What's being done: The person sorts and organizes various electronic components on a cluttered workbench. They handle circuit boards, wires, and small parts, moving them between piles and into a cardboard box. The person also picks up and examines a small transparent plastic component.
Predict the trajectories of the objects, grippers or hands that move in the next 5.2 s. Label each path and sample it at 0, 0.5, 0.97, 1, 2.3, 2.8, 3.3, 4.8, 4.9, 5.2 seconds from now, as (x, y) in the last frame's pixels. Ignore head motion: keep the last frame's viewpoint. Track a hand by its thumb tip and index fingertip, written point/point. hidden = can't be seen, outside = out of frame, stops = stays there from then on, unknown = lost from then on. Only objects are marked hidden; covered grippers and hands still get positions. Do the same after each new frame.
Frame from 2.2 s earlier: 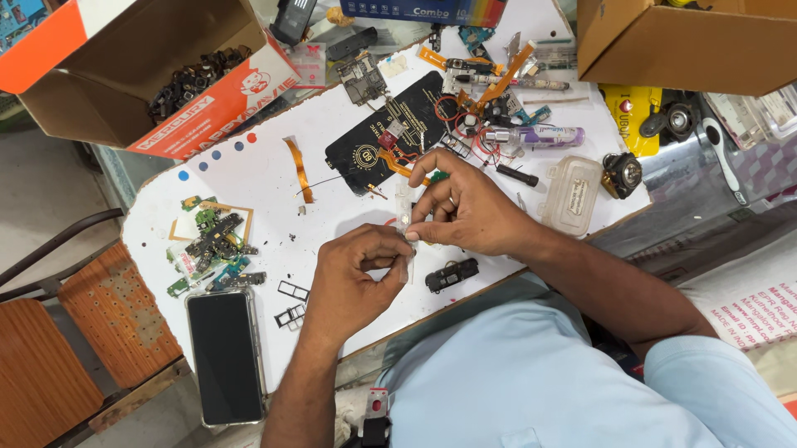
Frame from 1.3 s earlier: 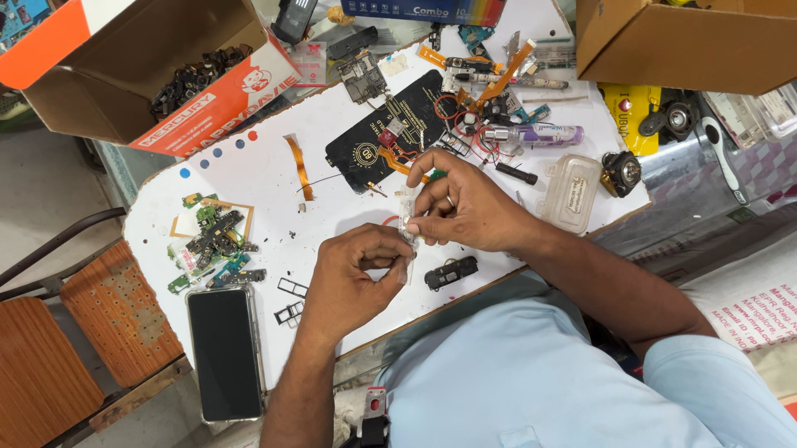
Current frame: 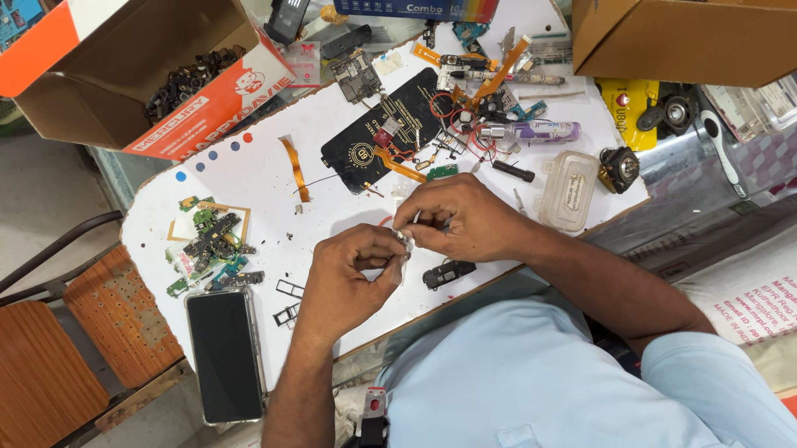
clear plastic strip: (403, 239) (393, 233) (389, 232) (389, 233) (392, 233) (393, 226) (397, 227) (264, 208) (273, 208) (281, 207)
left hand: (401, 262)/(401, 249) (392, 249)/(387, 226) (389, 244)/(382, 220) (388, 244)/(381, 220) (372, 248)/(377, 228) (381, 239)/(377, 220) (386, 243)/(377, 217) (271, 219)/(249, 207) (281, 217)/(260, 206) (288, 219)/(265, 204)
right hand: (412, 234)/(400, 223) (407, 224)/(398, 218) (404, 236)/(392, 223) (405, 237)/(393, 224) (409, 243)/(396, 208) (409, 242)/(405, 215) (410, 242)/(405, 217) (407, 254)/(374, 190) (409, 222)/(386, 186) (371, 202)/(358, 184)

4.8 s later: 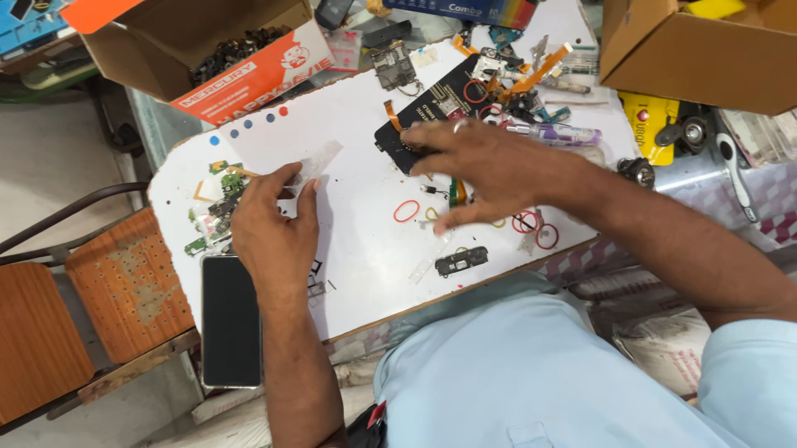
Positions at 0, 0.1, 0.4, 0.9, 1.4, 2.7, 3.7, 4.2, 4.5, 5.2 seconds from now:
clear plastic strip: (316, 164) (323, 167) (329, 169) (338, 170) (344, 151) stops
black sheet with gold print: (426, 118) (445, 127) stops
long orange flex cable: (536, 72) (536, 72) (536, 72) (536, 72) (536, 72) hidden (536, 130) (469, 164) (477, 168) (470, 178)
left hand: (314, 182)/(296, 168) (323, 183)/(306, 169) (328, 187)/(309, 169) (337, 191)/(316, 165) (323, 187)/(316, 167) (369, 190)/(354, 168) (417, 216)/(406, 181) (462, 190)/(460, 168) (466, 200)/(458, 177) (443, 174)/(435, 173)
right hand: (438, 233)/(413, 170) (443, 202)/(426, 166) (409, 180)/(398, 162) (458, 163)/(448, 141) (510, 137)/(507, 104) (513, 134)/(511, 102) (533, 121)/(524, 111) (472, 171)/(455, 150) (472, 179)/(456, 138) (507, 87)/(514, 49)

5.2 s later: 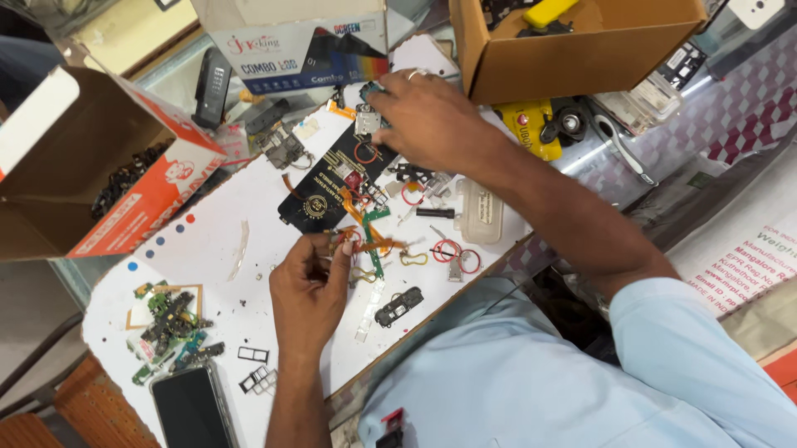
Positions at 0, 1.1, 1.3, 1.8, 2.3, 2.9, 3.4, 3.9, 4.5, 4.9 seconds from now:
grey metal phone frame plate: (281, 147) (281, 147) (281, 147) (282, 150) (322, 183) stops
black oblong plastic part: (267, 117) (267, 117) (267, 117) (267, 117) (271, 136) (278, 163) (315, 231) (312, 261) hidden hidden
long orange flex cable: (367, 245) (377, 266) (375, 267) (376, 267) (374, 265) (388, 273) (388, 273) (388, 273) (388, 273) (396, 265)
left hand: (348, 244)/(342, 243) (349, 254)/(338, 250) (347, 252)/(338, 250) (350, 253)/(339, 252) (352, 251)/(340, 250) (341, 249)/(305, 228) (326, 247)/(312, 227) (323, 254)/(316, 253) (343, 256)/(309, 231) (371, 252)/(353, 237)
right hand: (383, 140)/(378, 104) (376, 123)/(358, 111) (348, 106)/(349, 100) (294, 174)/(284, 135) (281, 140)/(274, 130) (291, 172)/(291, 157) (340, 204)/(345, 201) (370, 245)/(361, 222) (445, 164)/(452, 145) (543, 85)/(570, 23)

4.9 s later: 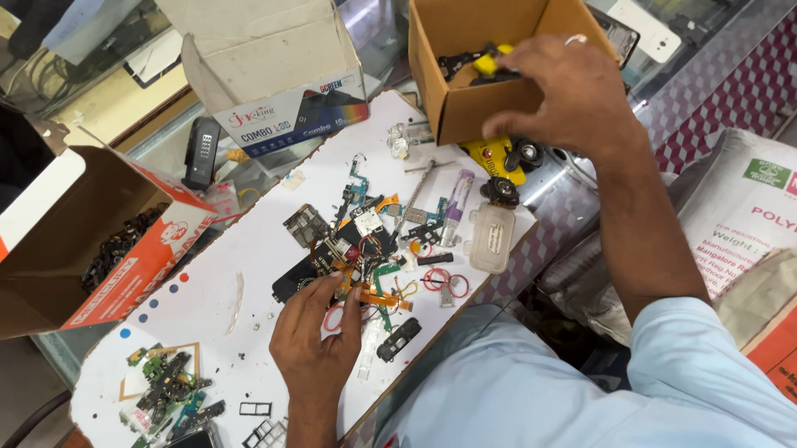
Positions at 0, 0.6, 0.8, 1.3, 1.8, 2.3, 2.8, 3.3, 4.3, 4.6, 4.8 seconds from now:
brown cardboard box: (508, 65) (475, 32) (473, 36) (453, 16) (454, 23) stops
black keypad phone cover: (202, 152) (202, 152) (202, 152) (202, 152) (196, 149) (206, 191) (291, 209) (299, 226) stops
clear packet with red print: (223, 200) (223, 200) (223, 200) (223, 200) (223, 200) (223, 200) (223, 200) (188, 201) (254, 284) (264, 281) (272, 273)
long orange flex cable: (380, 300) (381, 301) (380, 305) (379, 300) (381, 308) (368, 306) (360, 307) (373, 303) (351, 307) stops
left hand: (354, 290)/(335, 277) (359, 291)/(344, 279) (358, 294)/(343, 280) (358, 288)/(343, 276) (358, 295)/(342, 282) (347, 294)/(331, 282) (347, 296)/(319, 268) (355, 296)/(334, 277) (273, 300)/(220, 273) (263, 297)/(226, 281) (257, 295)/(226, 277)
right hand: (494, 122)/(508, 68) (467, 54)/(479, 37) (468, 65)/(481, 38) (442, 51)/outside (212, 197)/(189, 184) (228, 188)/(213, 185) (275, 215)/(263, 200) (204, 210)/(180, 189) (296, 265)/(268, 268) (297, 267)/(276, 252) (290, 240)/(282, 223)

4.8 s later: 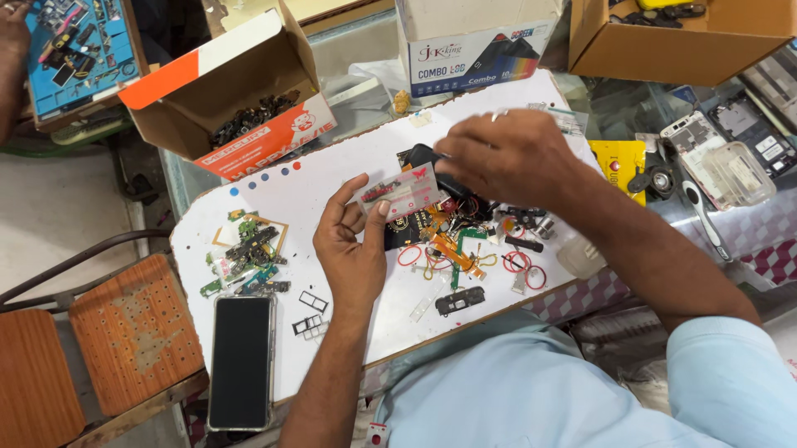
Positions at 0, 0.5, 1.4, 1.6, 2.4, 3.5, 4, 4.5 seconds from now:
clear packet with red print: (401, 194) (341, 208) (248, 236) stops
purple and clear bottle: hidden hidden (550, 198) (547, 192) (562, 153) (566, 147) stops
black speaker module: (460, 301) (460, 301) (460, 301) (460, 301) (460, 301) (456, 293) (439, 273) (448, 277)
black sheet with gold print: (411, 227) (411, 227) (404, 210) (401, 203) (411, 211) stops
long orange flex cable: (455, 255) (455, 255) (455, 255) (455, 255) (455, 255) (460, 206) (453, 190) (453, 190)
short black tube: (523, 244) (523, 244) (523, 244) (523, 244) (523, 244) hidden (529, 190) hidden
left hand: (386, 206)/(367, 179) (329, 217)/(322, 204) (413, 266)/(409, 212) (432, 258)/(424, 203) (410, 220)/(406, 211) (445, 317)/(441, 268) (429, 293)/(428, 264) (431, 295)/(416, 261)
right hand: (442, 169)/(446, 150) (460, 151)/(463, 127) (532, 224)/(531, 181) (538, 214)/(534, 190) (540, 166)/(541, 139) (499, 240)/(501, 219) (518, 195)/(518, 180) (500, 248)/(497, 203)

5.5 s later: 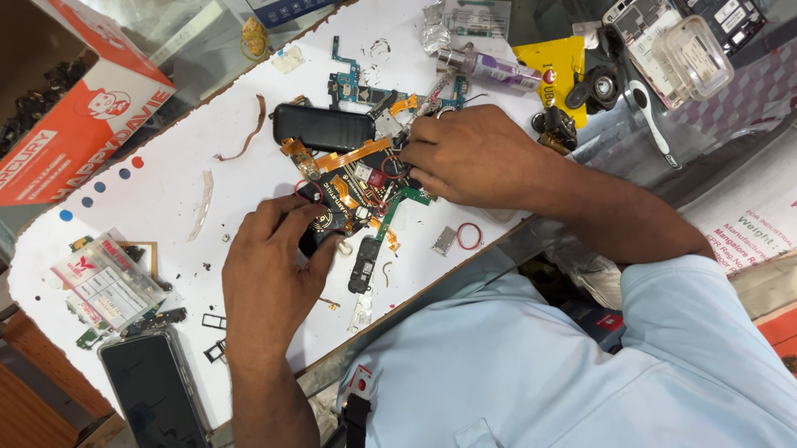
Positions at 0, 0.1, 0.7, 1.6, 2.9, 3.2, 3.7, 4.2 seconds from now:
left hand: (336, 240)/(319, 210) (326, 236)/(308, 207) (367, 220)/(362, 207) (251, 329)/(246, 312) (173, 283)/(166, 286) (129, 358)/(121, 348) (217, 390)/(127, 403) (214, 361)/(79, 364)
right hand: (421, 182)/(412, 159) (423, 171)/(418, 154) (395, 229)/(381, 211) (440, 155)/(430, 140) (430, 166)/(414, 157) (435, 180)/(404, 172) (431, 180)/(407, 161) (428, 179)/(406, 162)

